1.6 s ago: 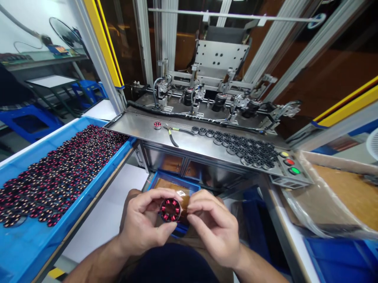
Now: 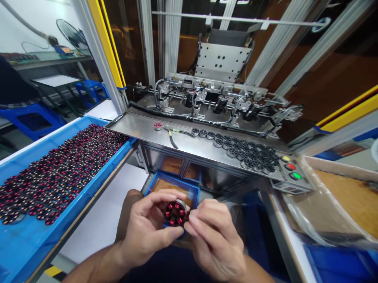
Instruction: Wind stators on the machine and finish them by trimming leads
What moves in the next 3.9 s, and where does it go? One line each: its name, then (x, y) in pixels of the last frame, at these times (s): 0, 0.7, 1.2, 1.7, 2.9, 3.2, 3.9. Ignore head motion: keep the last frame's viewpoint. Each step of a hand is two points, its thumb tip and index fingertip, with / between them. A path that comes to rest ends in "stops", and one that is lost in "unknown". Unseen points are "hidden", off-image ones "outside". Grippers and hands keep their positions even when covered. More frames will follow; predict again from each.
round stator with red windings: (176, 214) (178, 206) (178, 204) (179, 206) (178, 211) (179, 213) (180, 216)
left hand: (183, 231)/(175, 201) (171, 216)/(180, 199) (166, 218)/(165, 205) (178, 218)/(179, 201) (177, 223)/(171, 199) (176, 225)/(171, 201) (167, 214)/(182, 210)
right hand: (191, 223)/(187, 221) (192, 209)/(188, 214) (193, 201)/(190, 212) (194, 212)/(190, 218) (189, 204)/(187, 219) (189, 204)/(188, 219) unknown

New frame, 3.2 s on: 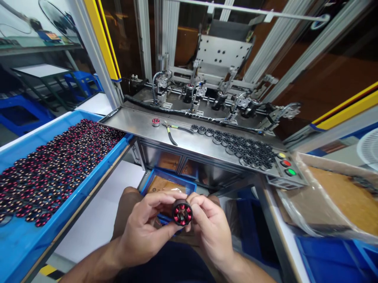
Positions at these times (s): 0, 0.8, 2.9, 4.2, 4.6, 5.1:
round stator with red windings: (182, 213) (184, 216) (165, 205) (171, 188) (179, 198) (182, 201)
left hand: (179, 224)/(175, 202) (171, 215)/(185, 210) (147, 212)/(158, 183) (173, 202)/(168, 185) (177, 214)/(176, 193) (185, 215)/(187, 188)

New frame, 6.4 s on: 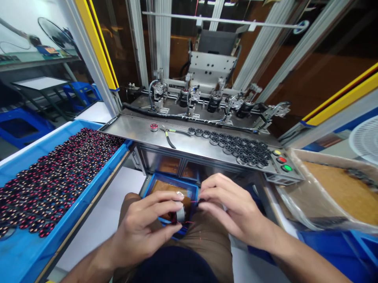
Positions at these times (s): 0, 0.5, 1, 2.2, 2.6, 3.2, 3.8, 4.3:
round stator with red windings: (179, 213) (163, 209) (140, 187) (159, 197) (160, 201) (161, 205) (163, 208) (164, 206)
cutting pliers with green and black handles: (169, 134) (169, 134) (167, 133) (181, 223) (183, 224) (181, 226) (182, 223) (198, 225)
left hand: (175, 224)/(184, 207) (163, 221)/(167, 200) (144, 195)/(141, 178) (164, 205)/(161, 185) (163, 209)/(161, 190) (159, 209)/(162, 198) (161, 216)/(165, 204) (159, 214)/(164, 201)
right hand: (201, 206)/(198, 203) (189, 207)/(186, 212) (165, 142)/(170, 130) (183, 235)/(174, 206) (188, 236)/(174, 211) (188, 239)/(172, 210) (188, 235)/(173, 206) (205, 243)/(186, 210)

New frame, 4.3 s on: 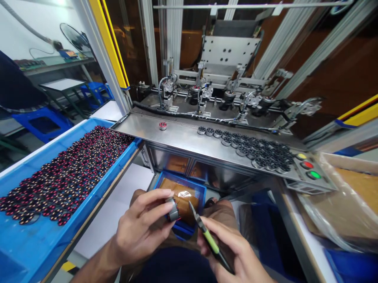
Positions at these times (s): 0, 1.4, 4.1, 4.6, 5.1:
round stator with red windings: (172, 210) (172, 210) (34, 217) hidden hidden
cutting pliers with green and black handles: (207, 234) (199, 238) (179, 132) stops
left hand: (166, 218)/(172, 205) (164, 218)/(169, 207) (44, 214)/(44, 207) (137, 133)/(136, 125) (171, 131)/(167, 116)
right hand: (215, 255)/(195, 217) (209, 267)/(191, 222) unknown

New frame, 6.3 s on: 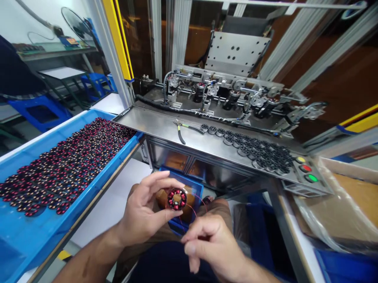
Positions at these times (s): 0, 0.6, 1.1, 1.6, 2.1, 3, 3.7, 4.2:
round stator with red windings: (177, 199) (178, 206) (184, 209) (179, 209) (178, 211) (177, 212) (178, 213) (185, 219)
left hand: (177, 211)/(166, 174) (187, 222)/(177, 180) (185, 223)/(182, 187) (187, 218)/(186, 194) (181, 219)/(184, 201) (182, 224)/(182, 201) (185, 223)/(187, 199) (194, 239)/(197, 206)
right hand: (187, 244)/(186, 238) (191, 223)/(199, 238) (200, 208)/(204, 217) (196, 215)/(200, 213) (191, 216)/(197, 206) (195, 214)/(194, 220) (200, 223)/(198, 223) (203, 252)/(196, 224)

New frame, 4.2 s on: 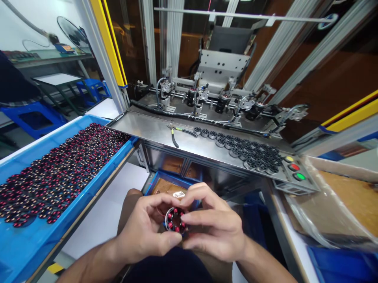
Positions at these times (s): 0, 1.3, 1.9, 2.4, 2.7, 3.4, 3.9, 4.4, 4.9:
round stator with red windings: (175, 221) (178, 212) (180, 211) (181, 210) (187, 227) (187, 215) (190, 208) (188, 209) (186, 219)
left hand: (182, 239)/(184, 207) (177, 228)/(182, 202) (156, 222)/(160, 204) (178, 241)/(175, 210) (175, 219)/(188, 210) (185, 232)/(186, 205) (186, 218)/(197, 207) (185, 207)/(202, 212) (185, 206)/(205, 231)
right hand: (187, 251)/(180, 223) (193, 212)/(190, 218) (195, 207)/(190, 214) (199, 209)/(195, 217) (199, 218)/(197, 224) (201, 223)/(196, 222) (209, 212)/(201, 216) (210, 208)/(202, 217) (208, 208)/(203, 216)

